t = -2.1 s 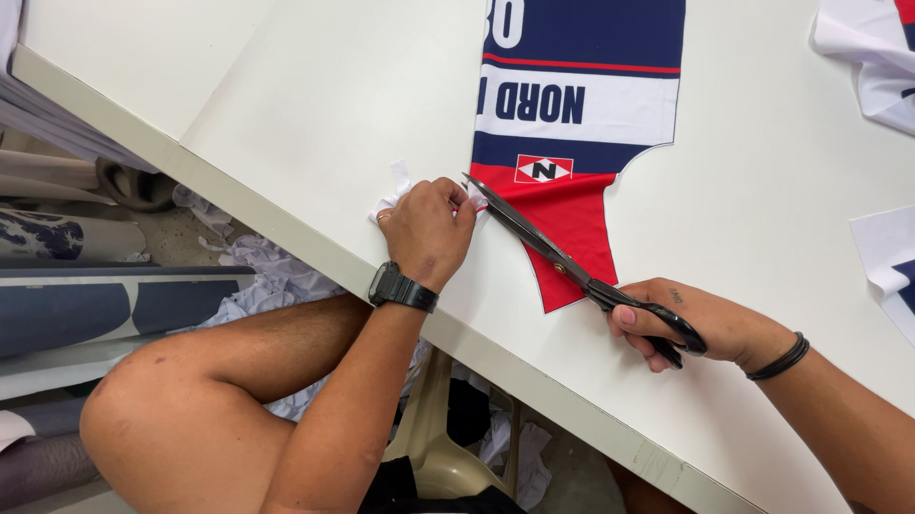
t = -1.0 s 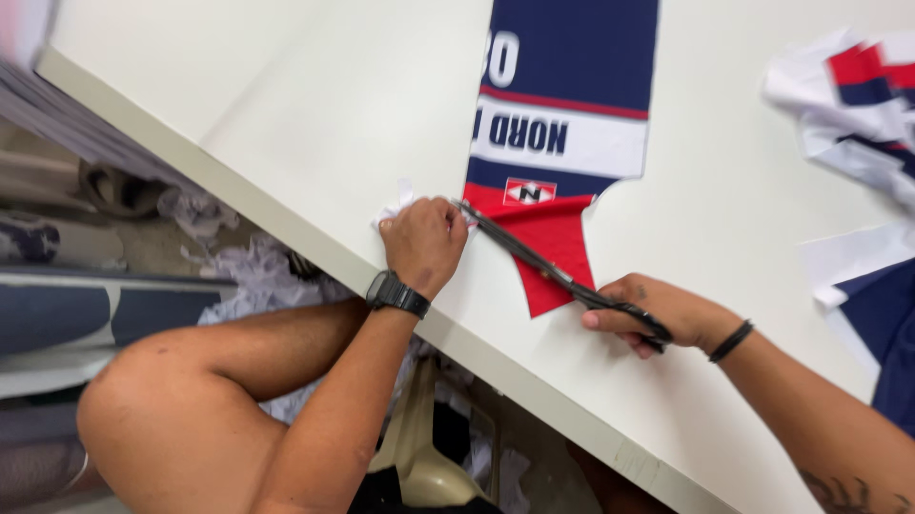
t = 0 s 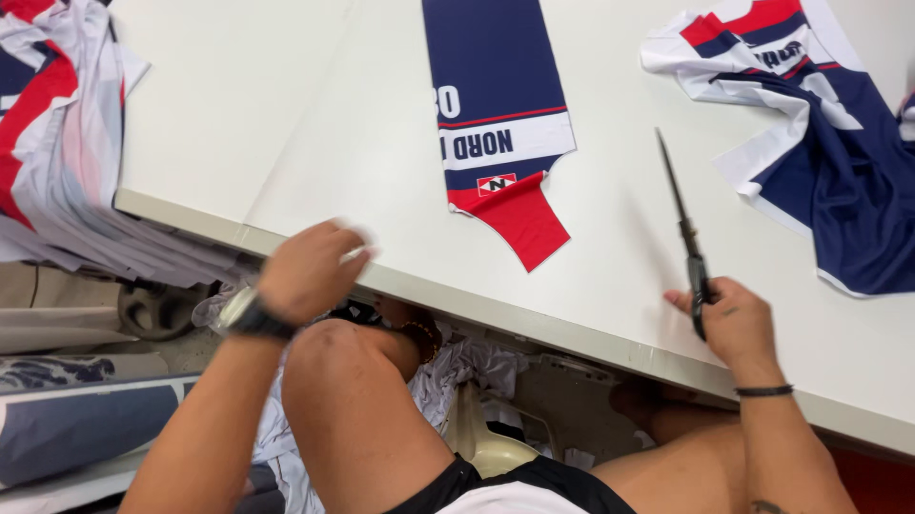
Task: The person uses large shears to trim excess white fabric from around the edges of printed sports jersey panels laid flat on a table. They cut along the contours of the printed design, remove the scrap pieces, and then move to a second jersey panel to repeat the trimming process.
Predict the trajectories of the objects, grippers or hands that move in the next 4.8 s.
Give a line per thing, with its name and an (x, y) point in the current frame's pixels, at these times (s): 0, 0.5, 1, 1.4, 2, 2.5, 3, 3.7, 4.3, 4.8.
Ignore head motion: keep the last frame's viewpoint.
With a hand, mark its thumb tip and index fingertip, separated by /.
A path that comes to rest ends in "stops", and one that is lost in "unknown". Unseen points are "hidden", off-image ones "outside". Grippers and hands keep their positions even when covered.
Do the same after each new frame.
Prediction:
large black-handled shears: (688, 236) (801, 258) (803, 246) (791, 251) (794, 232) (804, 248) (818, 242) (642, 301) (584, 264) (587, 238)
folded NORD jersey front panel: (502, 111) (485, 90) (475, 94) (484, 100) (495, 98) (498, 98) (488, 97) (477, 109) (476, 114) (456, 121)
left hand: (362, 260)/(353, 254) (544, 246)/(541, 245) (547, 260)/(546, 256) (493, 172)/(495, 170) (567, 268)/(553, 242) (569, 259)/(560, 252) (451, 185)/(473, 181) (479, 195)/(480, 194) (477, 185)/(483, 188) (470, 196)/(481, 197)
right hand: (668, 294)/(691, 304) (755, 304)/(798, 334) (776, 290)/(817, 287) (756, 307)/(803, 312) (736, 266)/(755, 262) (687, 268)/(695, 264) (787, 306)/(829, 309) (653, 378)/(665, 359) (590, 334)/(634, 305) (597, 307)/(611, 292)

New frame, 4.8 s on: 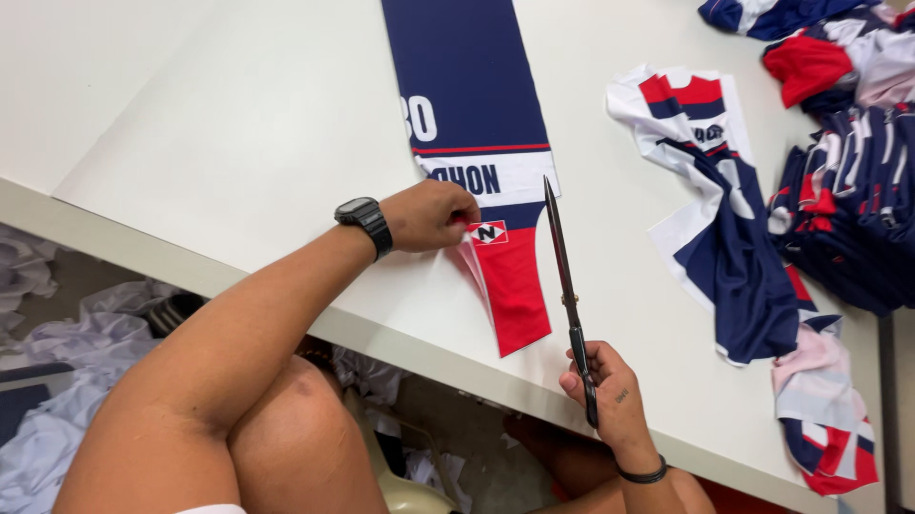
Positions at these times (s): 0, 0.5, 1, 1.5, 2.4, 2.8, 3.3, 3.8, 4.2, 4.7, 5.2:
large black-handled shears: (570, 304) (576, 312) (567, 320) (580, 315) (593, 292) (597, 291) (601, 294) (594, 295) (727, 303) (736, 308) (821, 354)
folded NORD jersey front panel: hidden (658, 64) hidden (648, 28) outside (789, 0) (785, 4) outside (748, 97) (753, 173) (217, 44)
left hand: (462, 224)/(470, 227) (448, 215)/(471, 219) (481, 225)/(483, 226) (543, 234)/(541, 234) (554, 229)/(552, 225) (560, 234)/(556, 235) (555, 236)/(556, 239) (546, 232)/(547, 238) (484, 250)/(467, 241) (450, 256)/(471, 238) (260, 131)/(257, 96)
right hand: (559, 374)/(571, 358) (557, 385)/(572, 368) (554, 389)/(567, 367) (586, 403)/(565, 373) (541, 364)/(604, 341) (548, 365)/(613, 344) (560, 361)/(621, 349) (564, 359)/(607, 356) (733, 373)/(658, 350) (723, 356)/(668, 354) (767, 380)/(723, 372)

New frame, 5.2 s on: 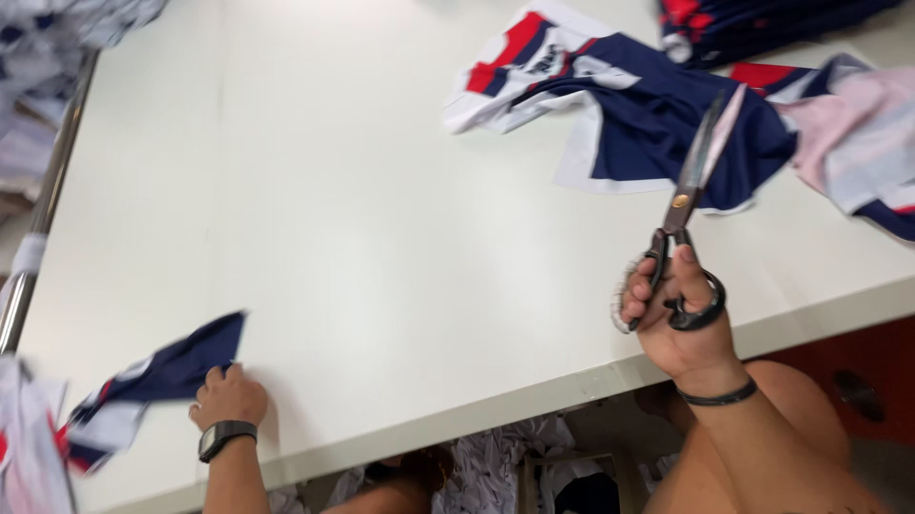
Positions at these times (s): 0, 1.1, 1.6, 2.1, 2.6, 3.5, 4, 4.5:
large black-handled shears: (681, 204) (539, 257) (548, 301) (618, 281) (624, 70) (629, 130) (567, 173) (618, 135)
GONZAGA 08 jersey back panel: (629, 114) (470, 284) (376, 331) (375, 383) (421, 373) (396, 200) (397, 187) (403, 216)
left hand: (256, 377)/(242, 357) (348, 396)/(350, 382) (230, 394)/(242, 385) (201, 468)/(225, 463) (213, 341)/(232, 342) (347, 377)/(345, 355) (351, 399)/(339, 357) (405, 431)/(395, 396)
right hand: (689, 252)/(655, 273) (505, 281)/(519, 264) (558, 346)/(576, 320) (616, 352)/(631, 335) (625, 154)/(642, 130) (631, 189)/(659, 168) (591, 214)/(616, 190) (619, 207)/(647, 183)

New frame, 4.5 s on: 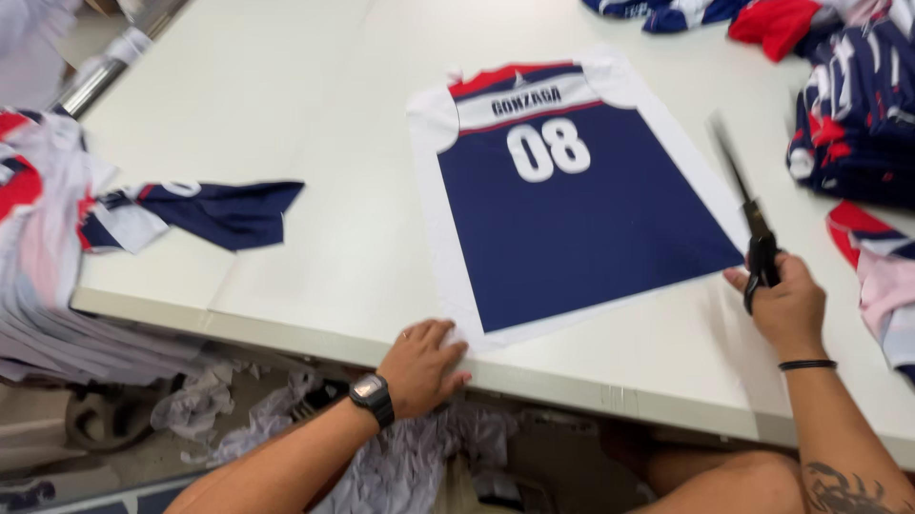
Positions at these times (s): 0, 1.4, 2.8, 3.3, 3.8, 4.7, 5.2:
large black-handled shears: (753, 217) (562, 458) (538, 427) (529, 402) (519, 389) (508, 353) (503, 344)
GONZAGA 08 jersey back panel: (565, 193) (569, 239) (562, 232) (556, 231) (547, 226) (536, 212) (534, 208)
left hand: (466, 370)/(462, 338) (476, 364)/(470, 358) stops
right hand: (725, 272)/(753, 265) outside (551, 476)/(554, 510) (537, 448)/(548, 483) (531, 431)/(534, 464) (521, 383)/(525, 419) (509, 371)/(523, 404)

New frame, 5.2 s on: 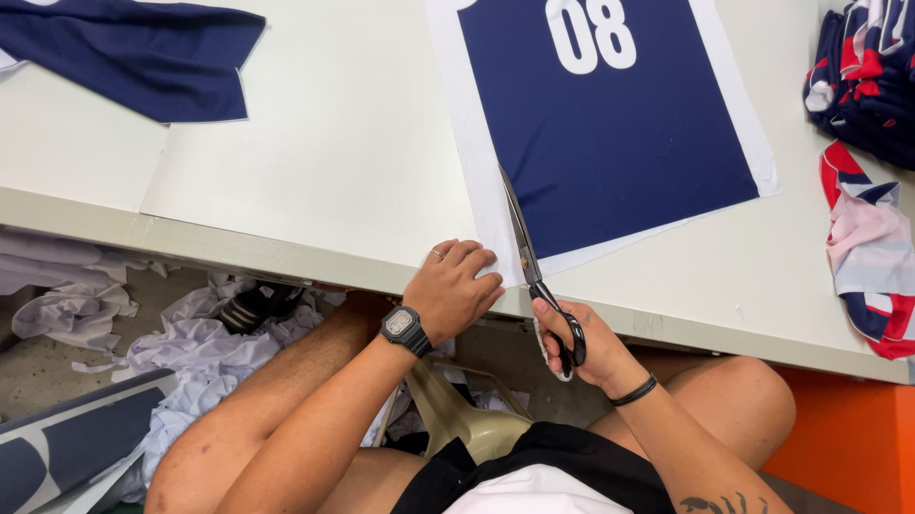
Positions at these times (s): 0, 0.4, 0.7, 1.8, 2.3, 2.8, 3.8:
large black-handled shears: (529, 266) (523, 238) (521, 238) (506, 180) (499, 155) (493, 133) (484, 108)
GONZAGA 08 jersey back panel: (606, 107) (602, 100) (603, 97) (604, 81) (602, 75) (598, 66) (592, 60)
right hand: (539, 297)/(544, 329) (537, 261)/(534, 298) (527, 262)/(534, 297) (510, 195)/(516, 235) (507, 163)/(512, 209) (502, 140)/(507, 188) (486, 112)/(498, 156)

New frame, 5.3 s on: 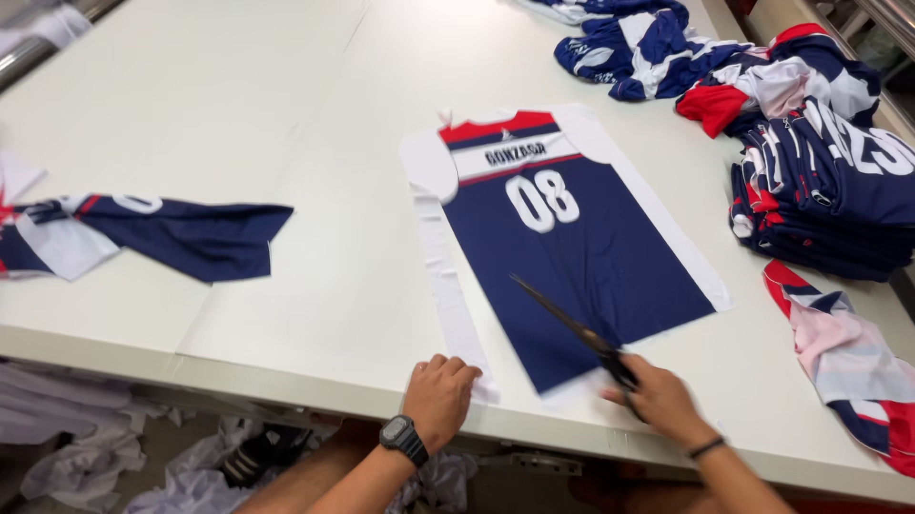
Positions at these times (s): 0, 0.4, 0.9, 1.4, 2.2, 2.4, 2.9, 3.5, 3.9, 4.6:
large black-handled shears: (596, 343) (770, 312) (711, 320) (727, 321) (614, 450) (603, 434) (594, 420) (605, 419) (619, 413) (620, 403)
GONZAGA 08 jersey back panel: (558, 240) (656, 296) (672, 282) (654, 272) (648, 286) (638, 277) (627, 272) stops
left hand: (470, 383)/(479, 374) (506, 362)/(511, 351) (504, 319)/(503, 292) (524, 357)/(515, 326) (535, 348)/(525, 308) (533, 346)/(523, 309) stops
right hand: (603, 392)/(616, 365) (744, 349)/(777, 362) (707, 369)/(735, 356) (714, 371)/(739, 373) (646, 497)/outside (625, 476)/(612, 507) (606, 457)/(599, 490) (617, 457)/(626, 494) (642, 445)/(647, 484) (639, 438)/(654, 471)

